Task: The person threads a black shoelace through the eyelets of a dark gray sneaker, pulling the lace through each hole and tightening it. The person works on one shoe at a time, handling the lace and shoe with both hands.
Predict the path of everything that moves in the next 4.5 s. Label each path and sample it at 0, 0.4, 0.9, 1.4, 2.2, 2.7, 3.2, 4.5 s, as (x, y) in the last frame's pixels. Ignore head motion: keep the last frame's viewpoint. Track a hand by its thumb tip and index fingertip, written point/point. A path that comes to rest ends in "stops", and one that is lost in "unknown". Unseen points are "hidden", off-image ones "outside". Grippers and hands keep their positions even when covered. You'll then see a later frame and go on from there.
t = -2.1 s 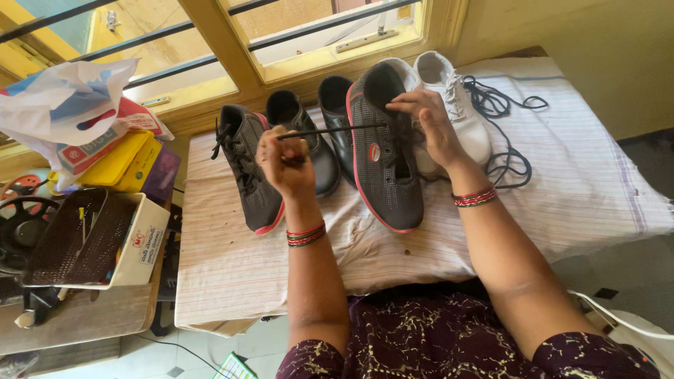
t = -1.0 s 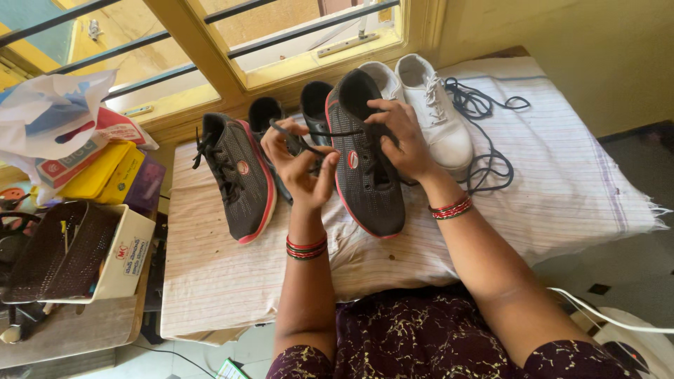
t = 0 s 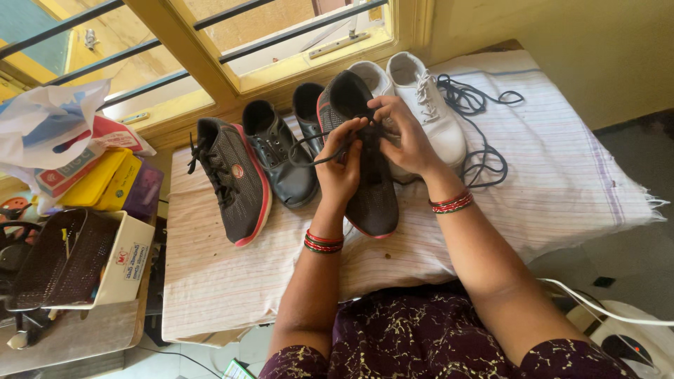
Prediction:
black shoelace: (333, 157) (341, 162) (341, 171) (318, 198) (317, 199) (307, 198) (318, 209) (370, 207)
left hand: (358, 141)/(356, 120) (373, 145)/(363, 122) (375, 149)/(355, 115) (370, 146)/(362, 124) (363, 147)/(361, 125) (341, 139)/(341, 130) (366, 156)/(359, 149) (369, 276)/(380, 241)
right hand: (380, 139)/(375, 119) (376, 144)/(371, 113) (375, 124)/(373, 120) (392, 141)/(364, 118) (382, 146)/(376, 120) (380, 144)/(373, 120) (378, 145)/(365, 118) (423, 182)/(419, 172)

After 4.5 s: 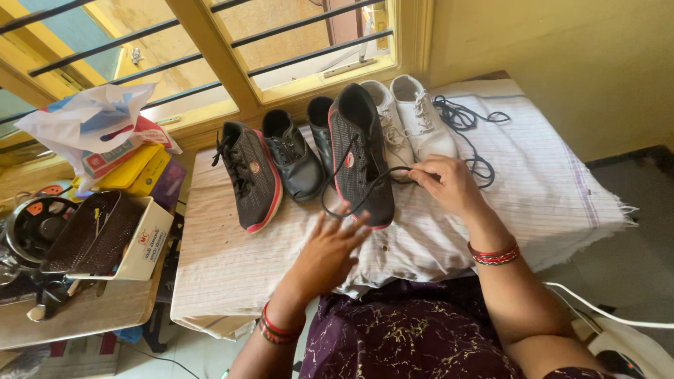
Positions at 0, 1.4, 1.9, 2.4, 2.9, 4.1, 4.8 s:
black shoelace: (363, 198) (375, 135) (374, 134) (380, 117) (413, 122) (365, 142) (358, 149)
left hand: (359, 256)/(370, 224) (365, 130)/(365, 129) (364, 131)/(366, 128) (351, 116)/(357, 127) (337, 134)/(337, 128) (365, 167)/(343, 120) (349, 159)/(324, 126)
right hand: (410, 177)/(407, 170) (383, 133)/(374, 122) (376, 131)/(375, 115) (398, 103)/(399, 101) (534, 86)/(530, 86) (375, 141)/(374, 138) (362, 150)/(360, 146)

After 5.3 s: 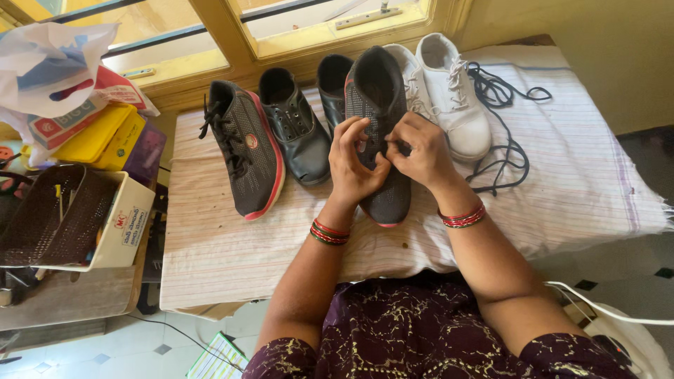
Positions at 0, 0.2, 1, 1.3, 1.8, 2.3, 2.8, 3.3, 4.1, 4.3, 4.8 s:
black shoelace: (383, 140) (382, 141) (373, 133) (369, 136) (373, 137) (379, 137) (351, 135) (317, 179) (396, 146) (398, 146) (403, 143)
left hand: (377, 153)/(363, 120) (377, 152)/(359, 120) (358, 146)/(351, 124) (355, 142)/(350, 126) (361, 143)/(356, 131) (366, 139)/(362, 134) (294, 125)/(295, 124) (165, 228)/(164, 223) (392, 153)/(391, 149) (397, 153)/(393, 143) (399, 151)/(398, 126)
right hand: (392, 142)/(394, 139) (386, 142)/(388, 139) (374, 133)/(378, 130) (370, 136)/(372, 132) (374, 139)/(371, 133) (384, 141)/(385, 129) (360, 205)/(364, 192) (367, 203)/(369, 194) (401, 149)/(404, 140) (402, 149)/(404, 142) (408, 147)/(405, 140)

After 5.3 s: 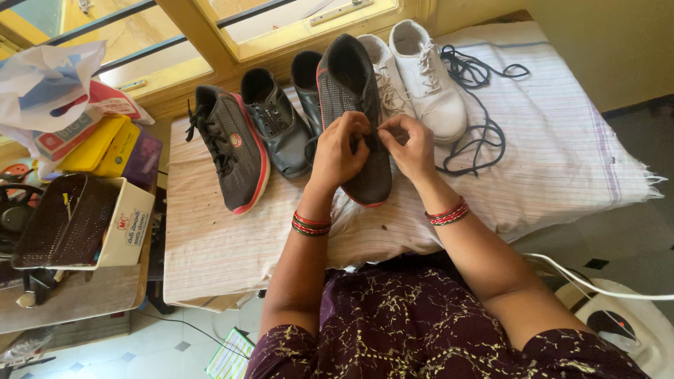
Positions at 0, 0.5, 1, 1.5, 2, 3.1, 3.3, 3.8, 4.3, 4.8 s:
dark gray sneaker with red sole: (354, 120) (355, 122) (351, 123) (350, 118) (345, 121) (345, 122) (344, 123) (345, 122) (342, 123) (340, 128)
black shoelace: (374, 130) (376, 130) (420, 116) (377, 131) (363, 141) (358, 148) (355, 150) (352, 148) (345, 143) (319, 177)
left hand: (362, 138)/(364, 122) (371, 136)/(361, 117) (356, 154)/(331, 127) (341, 154)/(338, 149) (343, 169)/(351, 153) (339, 165)/(342, 146) (339, 162)/(336, 145) (342, 159)/(340, 151) (332, 153)/(330, 150) (243, 205)/(245, 199)
right hand: (381, 130)/(382, 129) (382, 128)/(384, 125) (558, 48)/(554, 43) (395, 133)/(397, 130) (373, 148)/(369, 141) (367, 149)/(369, 150) (363, 151)/(365, 149) (356, 148)/(358, 140) (348, 160)/(357, 131) (338, 188)/(355, 130)

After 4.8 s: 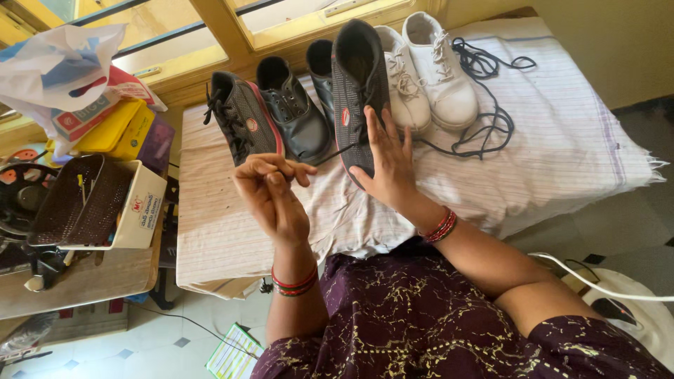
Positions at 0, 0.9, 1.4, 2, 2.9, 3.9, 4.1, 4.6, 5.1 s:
black shoelace: (342, 151) (358, 138) (359, 136) (414, 130) (382, 129) (381, 124) (382, 123) (377, 140) (376, 139)
left hand: (269, 175)/(270, 170) (360, 151)/(353, 167) (348, 156)/(340, 167) (375, 159)/(379, 105) (358, 119)/(368, 122) (369, 128)/(374, 142) (362, 130)/(368, 143) (321, 146)/(329, 160) (235, 168)/(212, 152)
right hand: (351, 172)/(372, 113) (346, 150)/(357, 94) (372, 136)/(378, 87) (457, 134)/(460, 128) (392, 136)/(388, 125) (406, 103)/(404, 105) (433, 89)/(427, 101) (431, 93)/(429, 103) (448, 86)/(451, 86)

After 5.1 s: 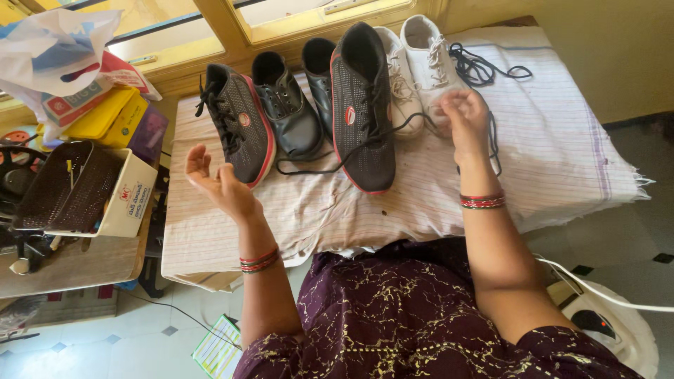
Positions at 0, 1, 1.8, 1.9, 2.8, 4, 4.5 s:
black shoelace: (369, 141) (369, 148) (374, 131) (377, 134) (371, 136) (381, 134) (379, 135)
left hand: (226, 163)/(202, 145) (319, 169)/(318, 181) (361, 127)/(365, 121) (364, 132)/(368, 123) (360, 147)/(376, 131) (348, 134)/(358, 137) (349, 134)/(356, 135)
right hand: (442, 92)/(446, 92) (394, 136)/(398, 134) (395, 127)/(392, 126) (392, 130)/(388, 129) (385, 137)/(382, 138) (413, 114)/(410, 131) (413, 133)/(416, 126)

